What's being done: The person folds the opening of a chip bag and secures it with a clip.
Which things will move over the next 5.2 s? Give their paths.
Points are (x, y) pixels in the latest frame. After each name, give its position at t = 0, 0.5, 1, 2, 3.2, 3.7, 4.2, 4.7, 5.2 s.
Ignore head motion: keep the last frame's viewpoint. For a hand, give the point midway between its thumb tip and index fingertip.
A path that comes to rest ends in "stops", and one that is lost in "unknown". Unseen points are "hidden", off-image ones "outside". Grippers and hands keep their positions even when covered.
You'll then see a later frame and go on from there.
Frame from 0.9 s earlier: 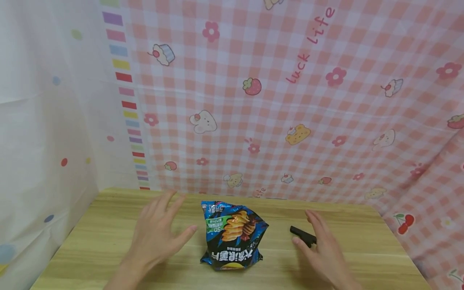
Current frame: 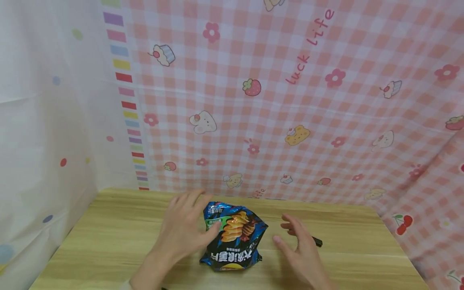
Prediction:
left hand: (217, 206) (229, 205) (237, 208) (246, 207) (241, 208) (241, 211) (246, 213) (243, 210) (242, 211)
right hand: (275, 221) (262, 222) (258, 222) (261, 222) (262, 225) (262, 226) (263, 226) (259, 223) (256, 226)

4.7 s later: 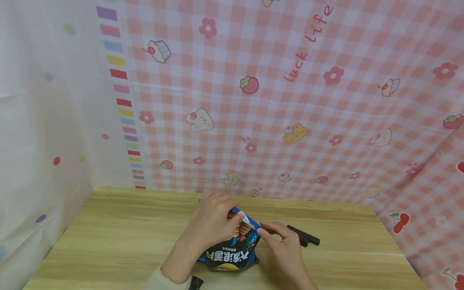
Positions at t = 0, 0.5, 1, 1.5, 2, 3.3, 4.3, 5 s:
right hand: (256, 222) (253, 225) (255, 226) (255, 226) (256, 227) (287, 224) (294, 238) (296, 232)

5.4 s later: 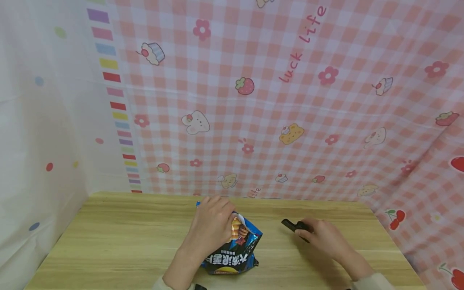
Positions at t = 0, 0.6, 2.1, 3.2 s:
black sealing clip: (298, 229) (283, 223) (257, 223) (248, 220)
right hand: (293, 226) (279, 222) (254, 220) (247, 218)

